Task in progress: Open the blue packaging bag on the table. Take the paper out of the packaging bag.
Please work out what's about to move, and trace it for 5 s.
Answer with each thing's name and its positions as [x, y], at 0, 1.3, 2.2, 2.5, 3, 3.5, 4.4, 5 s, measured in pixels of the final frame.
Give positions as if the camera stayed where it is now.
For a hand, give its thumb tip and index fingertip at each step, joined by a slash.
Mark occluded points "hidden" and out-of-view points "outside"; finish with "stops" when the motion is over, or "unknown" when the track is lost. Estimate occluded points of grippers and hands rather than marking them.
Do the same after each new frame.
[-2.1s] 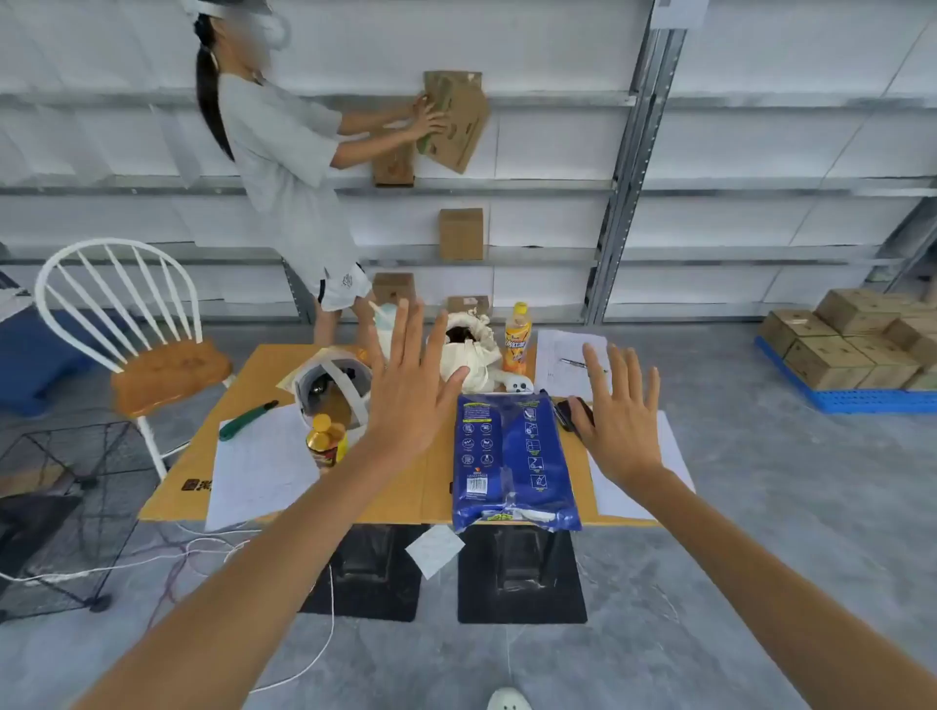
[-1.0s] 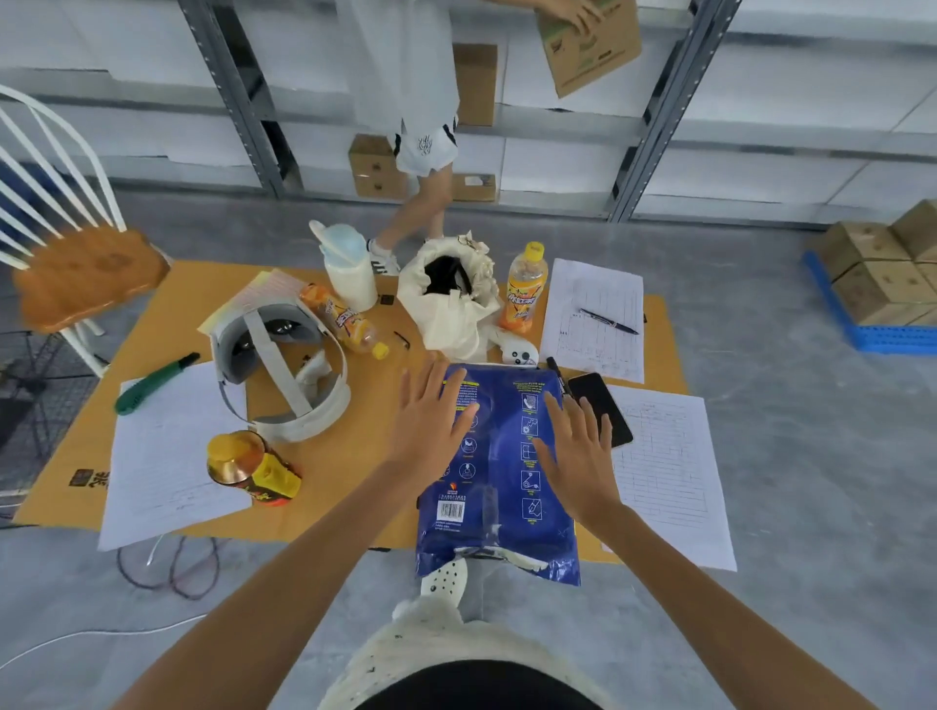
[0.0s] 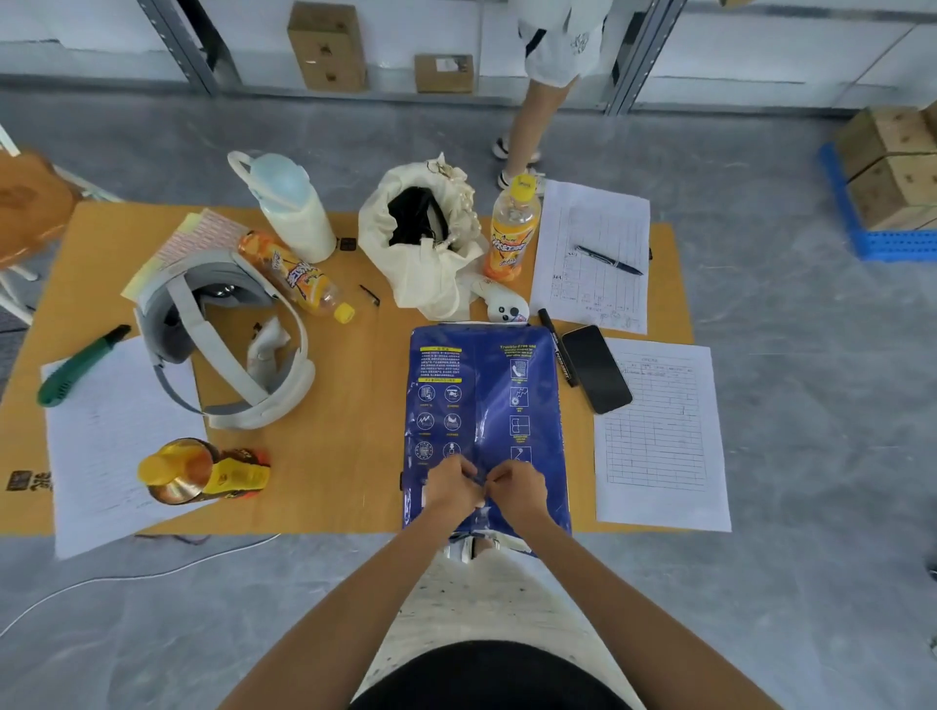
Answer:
blue paper packaging bag: [485, 429] [485, 434] [485, 436] [483, 438] [486, 445] [489, 451] [482, 442] [484, 439]
left hand: [478, 497]/[479, 481] [453, 491]/[457, 483] [435, 475]/[442, 475] [440, 492]/[449, 491] [443, 525]/[455, 520] [446, 553]/[454, 538] [439, 529]/[442, 489] [391, 497]/[389, 503]
right hand: [492, 486]/[484, 485] [484, 491]/[481, 493] [487, 521]/[485, 523] [478, 555]/[479, 556] [492, 596]/[487, 600] [528, 658]/[493, 611] [521, 530]/[526, 495] [591, 491]/[597, 493]

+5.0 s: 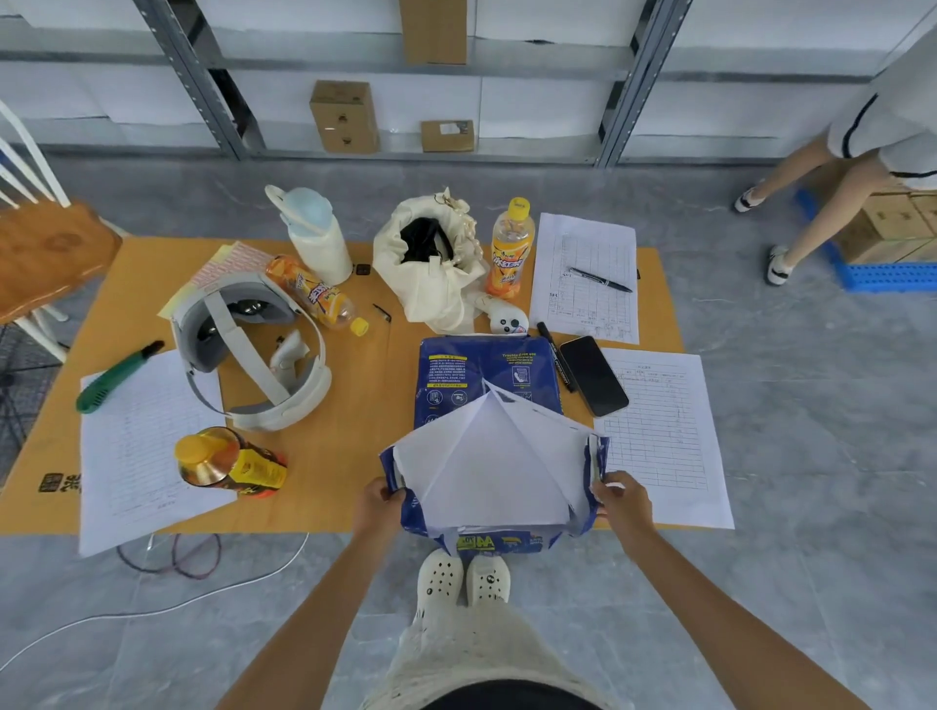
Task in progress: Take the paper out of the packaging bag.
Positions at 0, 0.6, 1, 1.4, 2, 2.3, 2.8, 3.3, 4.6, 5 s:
stack of white paper: [490, 480] [490, 480] [490, 480] [489, 481] [489, 476] [491, 471] [503, 448] [518, 365] [532, 229] [533, 233]
left hand: [401, 493]/[400, 496] [435, 564]/[444, 534] [430, 569]/[441, 520] [432, 546]/[437, 520] [411, 545]/[437, 528] [410, 528]/[436, 514] [432, 462]/[445, 467] [419, 245]/[441, 240] [465, 215]/[457, 215] [482, 255]/[480, 240]
right hand: [594, 484]/[599, 486] [533, 507]/[530, 492] [531, 521]/[523, 477] [547, 518]/[537, 499] [540, 510]/[532, 498] [540, 496]/[536, 494] [559, 477]/[560, 481] [587, 355]/[576, 349] [603, 227]/[588, 231] [594, 231]/[593, 217]

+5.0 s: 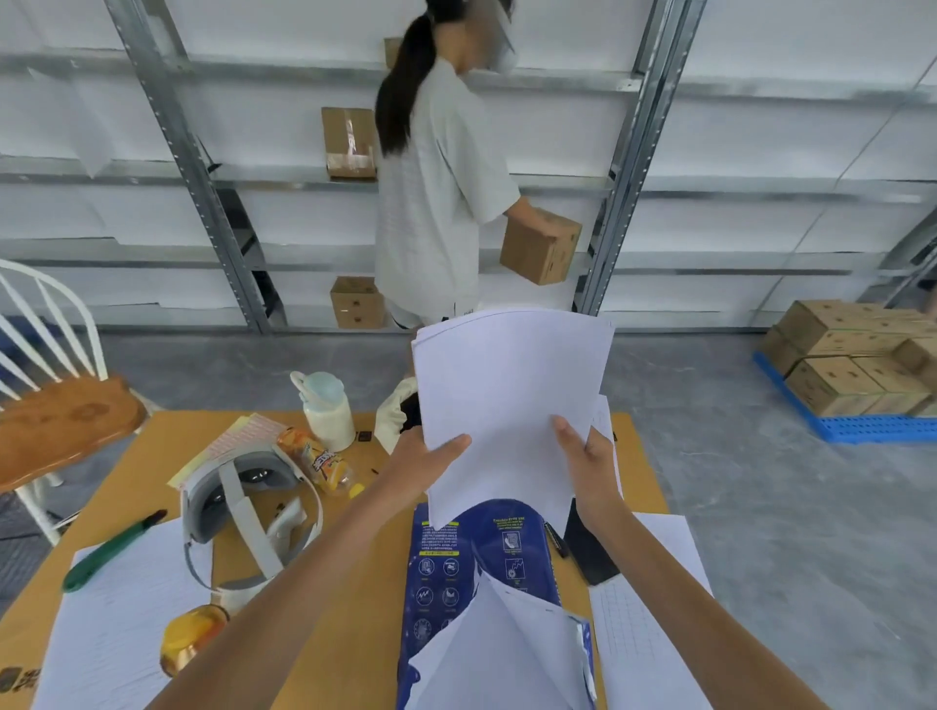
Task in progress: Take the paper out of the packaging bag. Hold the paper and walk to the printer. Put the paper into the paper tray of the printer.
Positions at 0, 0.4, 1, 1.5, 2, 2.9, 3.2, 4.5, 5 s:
stack of white paper: [509, 414] [487, 485] [454, 449] [97, 569] hidden hidden hidden hidden hidden
left hand: [467, 435]/[465, 422] [463, 499]/[447, 487] [416, 462]/[406, 452] outside unknown
right hand: [554, 416]/[554, 404] [517, 493]/[525, 483] [479, 451]/[482, 439] [174, 519]/[156, 502] unknown

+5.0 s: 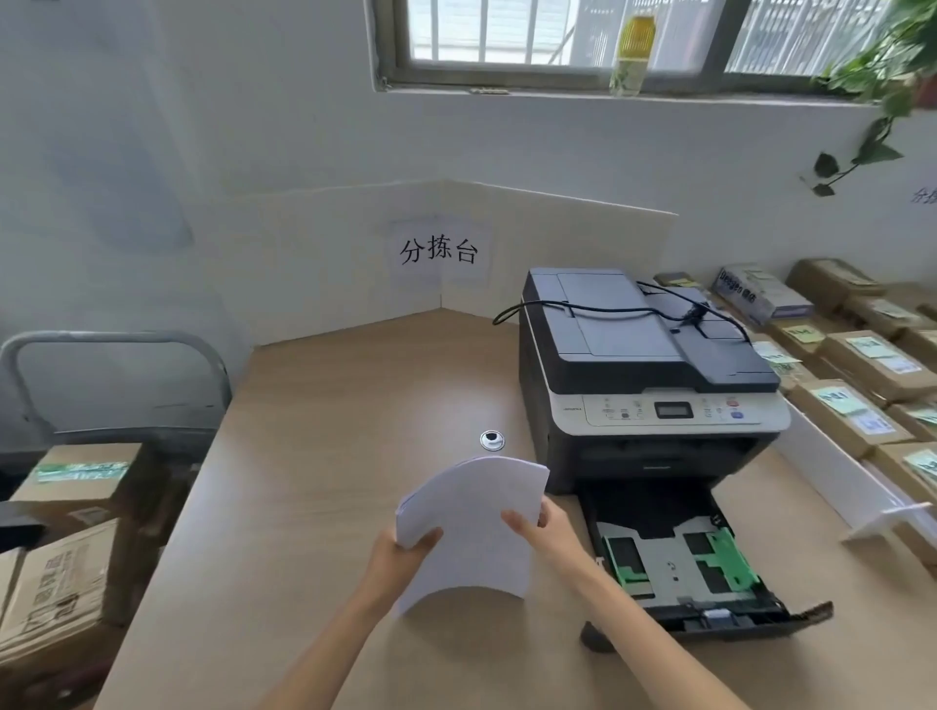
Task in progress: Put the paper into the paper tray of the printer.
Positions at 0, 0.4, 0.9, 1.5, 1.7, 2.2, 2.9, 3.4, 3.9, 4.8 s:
stack of white paper: [468, 530] [478, 537] [472, 536] [477, 534] [477, 549] [475, 516] [449, 458] [464, 488] [469, 538] [456, 517]
left hand: [436, 538]/[443, 531] [436, 539]/[440, 523] [429, 504]/[437, 505] [432, 541]/[436, 546] [432, 554]/[436, 563] [424, 518]/[428, 530] [346, 461]/[371, 445] [385, 503]/[389, 512] [402, 551]/[405, 547] [383, 527]/[387, 521]
right hand: [498, 514]/[502, 500] [544, 472]/[532, 486] [534, 471]/[526, 498] [524, 495]/[526, 488] [526, 522]/[519, 510] [526, 520]/[541, 498] [543, 470]/[532, 461] [539, 480]/[530, 477] [526, 526]/[526, 515] [534, 490]/[533, 497]

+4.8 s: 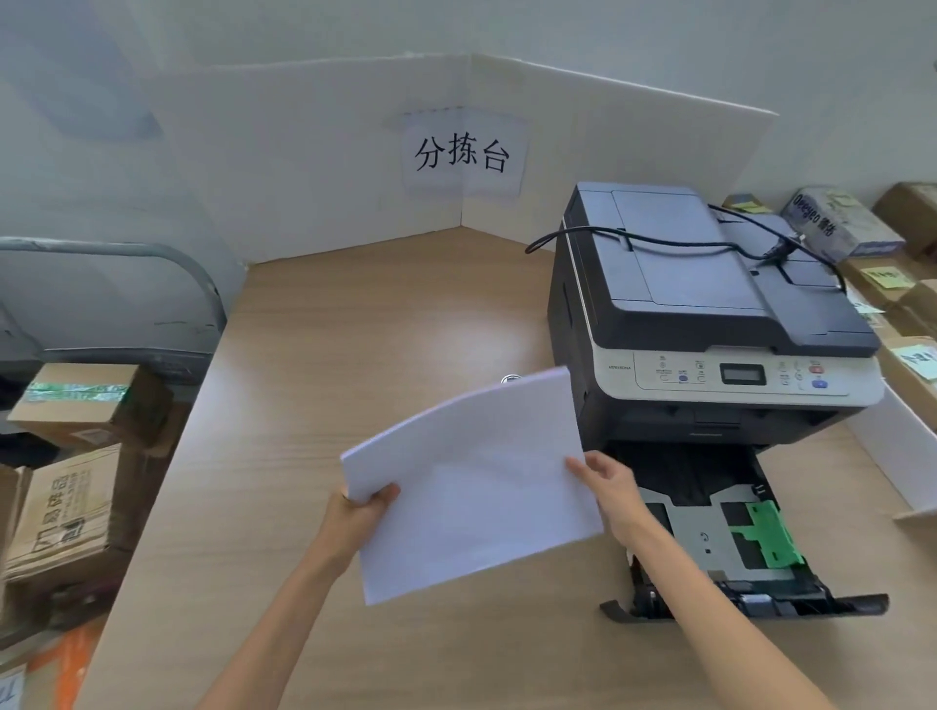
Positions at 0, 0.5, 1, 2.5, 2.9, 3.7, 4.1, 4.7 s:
stack of white paper: [474, 485] [474, 434] [490, 472] [834, 644] [912, 616] [874, 477] [848, 493] [791, 563]
black printer paper tray: [713, 534] [713, 534] [713, 534] [713, 534] [713, 534] [706, 551] [691, 565] [690, 571]
left hand: [391, 492]/[396, 488] [423, 499]/[420, 473] [441, 476]/[451, 478] [800, 636]/[789, 608] [884, 581]/[868, 592] [653, 642]/[673, 640] [652, 690]/[663, 684] [744, 569]/[766, 588]
right hand: [566, 460]/[564, 465] [543, 427]/[538, 412] [541, 448]/[531, 444] outside/[908, 689] outside outside/[929, 535] [931, 564]/[905, 550] [856, 610]/[831, 590]

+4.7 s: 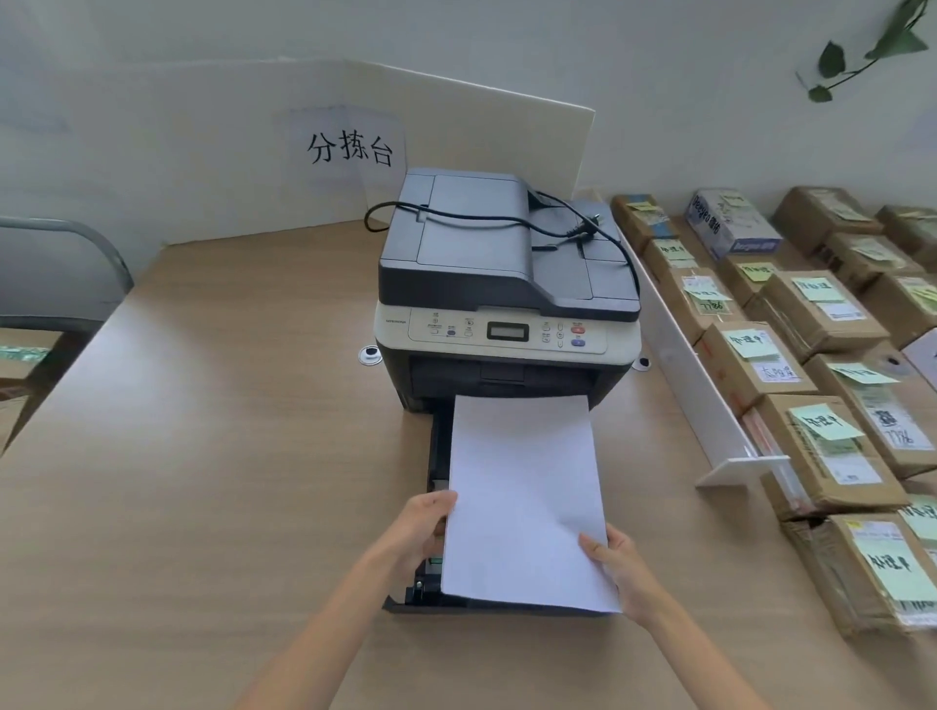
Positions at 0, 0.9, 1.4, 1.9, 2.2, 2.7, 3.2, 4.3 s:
stack of white paper: [526, 498] [503, 483] stops
black printer paper tray: [490, 545] [490, 545] [490, 545] [490, 545] [490, 545] [490, 545] [490, 545] [501, 516]
left hand: [455, 491]/[477, 511] [442, 483]/[440, 479] [455, 496]/[445, 480] [442, 513]/[451, 506] [419, 520]/[432, 509] [413, 547]/[428, 516] [417, 550]/[437, 520] [378, 575]/[372, 592]
right hand: [576, 541]/[566, 526] [548, 505]/[542, 497] [540, 507]/[547, 496] [583, 523]/[575, 510] [589, 538]/[581, 528] [586, 558]/[572, 524] [591, 568]/[574, 528] [623, 586]/[624, 589]

